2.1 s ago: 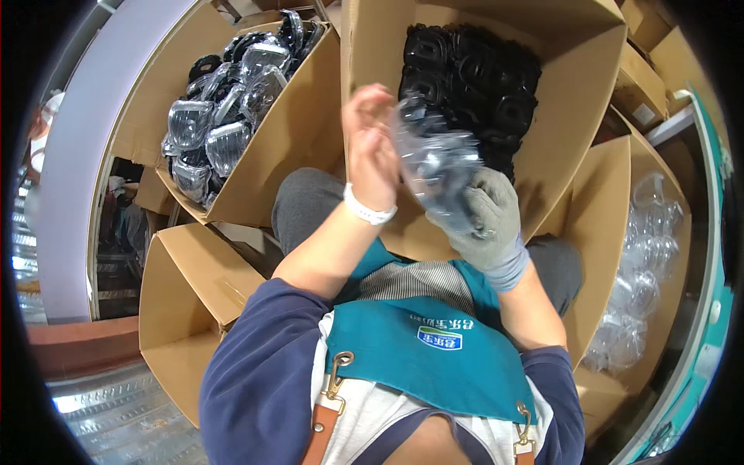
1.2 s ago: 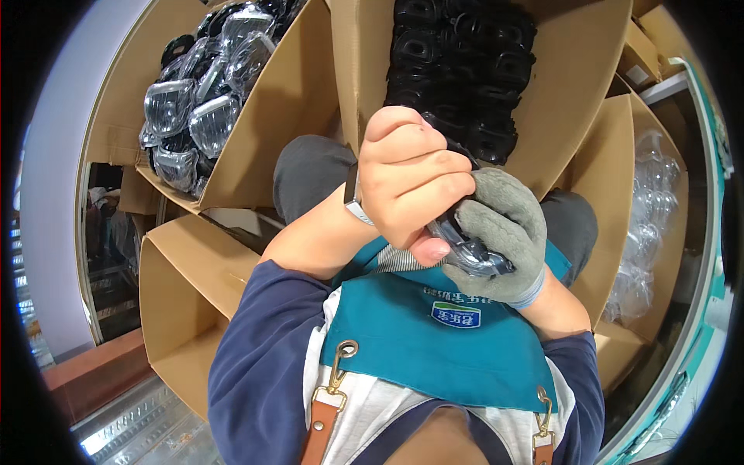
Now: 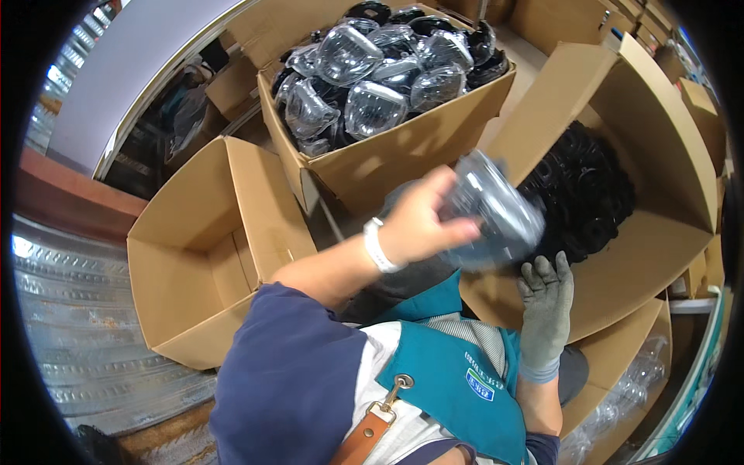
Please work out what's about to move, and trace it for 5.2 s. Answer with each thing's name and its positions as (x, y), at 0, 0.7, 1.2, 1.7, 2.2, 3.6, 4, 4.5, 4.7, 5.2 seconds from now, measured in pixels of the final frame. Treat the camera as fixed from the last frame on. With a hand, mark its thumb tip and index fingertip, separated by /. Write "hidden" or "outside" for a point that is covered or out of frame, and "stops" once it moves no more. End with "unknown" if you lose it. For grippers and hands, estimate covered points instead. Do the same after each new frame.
black housing with clear cover: (493, 215) (319, 121) (320, 128) (329, 125) (338, 121) stops
left hand: (473, 231)/(468, 189) (313, 115)/(301, 110) (337, 113)/(313, 97) (340, 124)/(324, 104) (351, 103)/(341, 83) (281, 172)/(296, 191) (234, 175)/(252, 198) (217, 89)/(238, 87) (244, 75)/(262, 74) (271, 148)/(284, 154)
right hand: (568, 288)/(559, 258) (534, 278)/(521, 272) (531, 282)/(520, 282) (526, 279)/(516, 280) (513, 287)/(504, 288) (518, 286)/(506, 290) (524, 290)/(511, 293) (511, 290)/(505, 292) (509, 289)/(502, 293) (519, 279)/(513, 278)

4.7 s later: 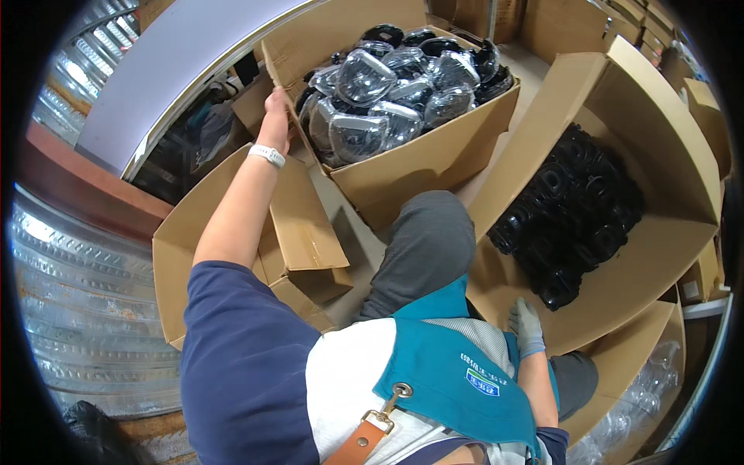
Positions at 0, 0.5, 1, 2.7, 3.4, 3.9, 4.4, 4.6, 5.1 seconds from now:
cardboard box of clear-covered black housings: (398, 114) (397, 114) (397, 114) (397, 114) (398, 117) (398, 117) (405, 113) (400, 113) (408, 97)
cardboard box of black housings: (584, 212) (584, 212) (584, 212) (584, 212) (594, 212) (598, 213) (612, 220) (614, 223) (608, 206)
left hand: (273, 93)/(288, 93) (296, 162)/(308, 168) (502, 194)/(504, 193) (508, 190)/(519, 192) (334, 203)/(344, 200) (377, 209)/(388, 214) (395, 192)/(414, 198) (385, 196)/(400, 199) (443, 161)/(451, 155)
right hand: (520, 299)/(514, 304) (530, 289)/(524, 288) (536, 44)/(524, 58) (530, 57)/(530, 66) (540, 148)/(556, 149) (545, 144)/(558, 147) (574, 147)/(580, 148) (579, 152)/(581, 155) (547, 146)/(552, 149)

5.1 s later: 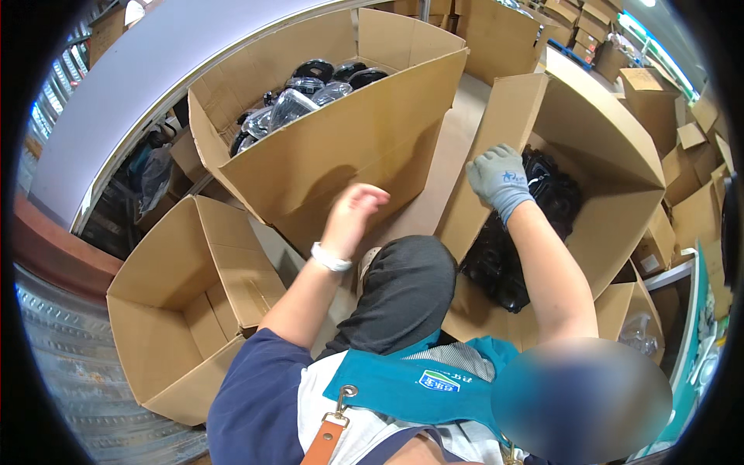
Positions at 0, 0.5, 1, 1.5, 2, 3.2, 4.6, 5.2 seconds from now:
cardboard box of black housings: (546, 209) (531, 223) (524, 256) (533, 245) (518, 231) (507, 222) (542, 241) (542, 241)
clear plastic cover: hidden hidden hidden hidden hidden hidden (483, 320) (503, 336)
left hand: (374, 197)/(381, 190) (490, 195)/(480, 167) (434, 225)/(434, 209) (416, 219)/(422, 211) (416, 206)/(412, 197) (404, 199)/(402, 187) (448, 289)/(457, 300) (460, 299)/(459, 300)
right hand: (477, 165)/(482, 167) (610, 261)/(624, 270) (566, 327)/(573, 328) (568, 323)/(572, 324) (608, 403)/(598, 405) (602, 391)/(586, 399) (614, 362)/(625, 362) (612, 395)/(620, 399)

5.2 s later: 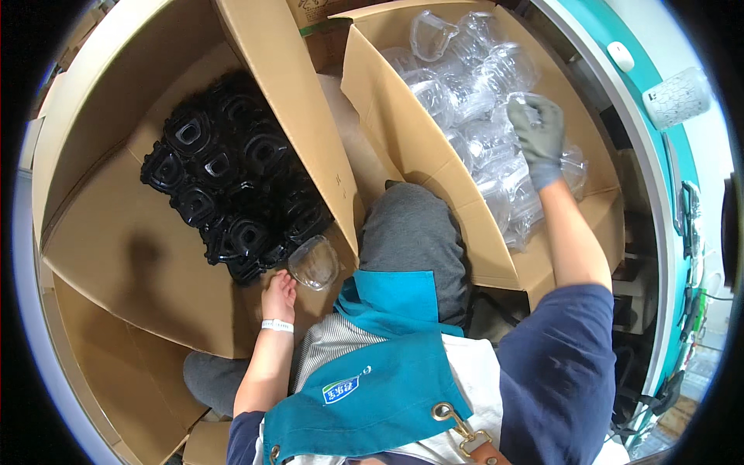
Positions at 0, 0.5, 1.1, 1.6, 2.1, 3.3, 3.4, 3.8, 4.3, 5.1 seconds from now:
clear plastic cover: (522, 113) (303, 302) (308, 267) (316, 265) stops
stack of clear plastic covers: hidden hidden (454, 92) (457, 88) (485, 84) (274, 266) (283, 250) (282, 251) (281, 255) (261, 222)
stack of clear plastic covers: hidden hidden hidden hidden (556, 160) (556, 160) (556, 160) (553, 162) (554, 164) (363, 249)
left hand: (280, 274)/(284, 272) (264, 275)/(291, 273) (284, 273)/(295, 278) (287, 282)/(300, 279) (258, 288)/(264, 292) (239, 273)/(266, 246) (246, 260)/(272, 239) (250, 259)/(267, 245) (251, 265)/(262, 255) (318, 334)/(310, 261)
right hand: (507, 116)/(524, 104) (384, 351)/(356, 322) (471, 78)/(464, 100) (481, 73)/(461, 86) (473, 104)/(475, 80) (539, 128)/(531, 114) (569, 135)/(568, 128) (562, 157)/(566, 160) (573, 143)/(565, 146) (412, 249)/(417, 195)

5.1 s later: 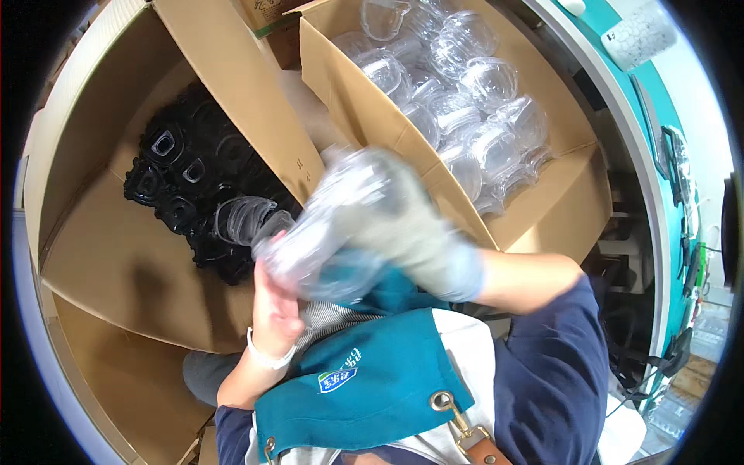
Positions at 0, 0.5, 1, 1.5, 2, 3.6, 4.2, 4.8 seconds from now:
stack of clear plastic covers: (325, 227) (275, 248) (284, 236) (284, 236) (284, 236) (284, 236) (284, 236) hidden
stack of clear plastic covers: (465, 174) (465, 174) (473, 159) (474, 152) (465, 154) (506, 123) (207, 301) (184, 343)
black plastic housing: hidden (213, 248) (213, 248) (213, 248) (213, 248) (199, 252) (168, 268) (159, 288)
left hand: (285, 312)/(277, 245) (232, 257)/(252, 246) (250, 253)/(251, 259) (252, 263)/(261, 264) (253, 262)/(263, 263) (198, 249)/(194, 249) (160, 279)/(162, 261) (168, 283)/(160, 269)
right hand: (361, 217)/(368, 167) (456, 122)/(469, 113) (457, 155)/(449, 175) (464, 147)/(453, 168) (454, 145)/(445, 166) (533, 136)/(532, 101) (277, 192)/(257, 206) (257, 214)/(273, 175)

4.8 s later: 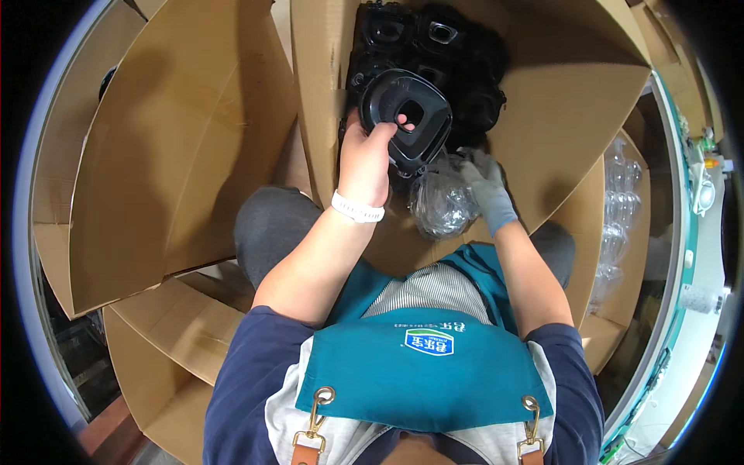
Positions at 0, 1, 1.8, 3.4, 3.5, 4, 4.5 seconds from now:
black plastic housing: (405, 119) (422, 196) (421, 181) (426, 167) (431, 174) (435, 183) (422, 214)
clear plastic cover: (456, 174) (474, 192) (446, 178) (421, 195) (420, 204) (423, 208) (408, 247)
left hand: (395, 124)/(393, 102) (404, 154)/(437, 136) (440, 181)/(440, 131) (325, 129)/(368, 139) (329, 132)/(374, 146) (328, 139)/(373, 157) (327, 158)/(369, 181)
right hand: (465, 166)/(486, 154) (451, 250)/(511, 155) (435, 210)/(472, 147) (481, 191)/(480, 166) (481, 197)/(481, 174) (438, 229)/(471, 191) (427, 256)/(493, 197)

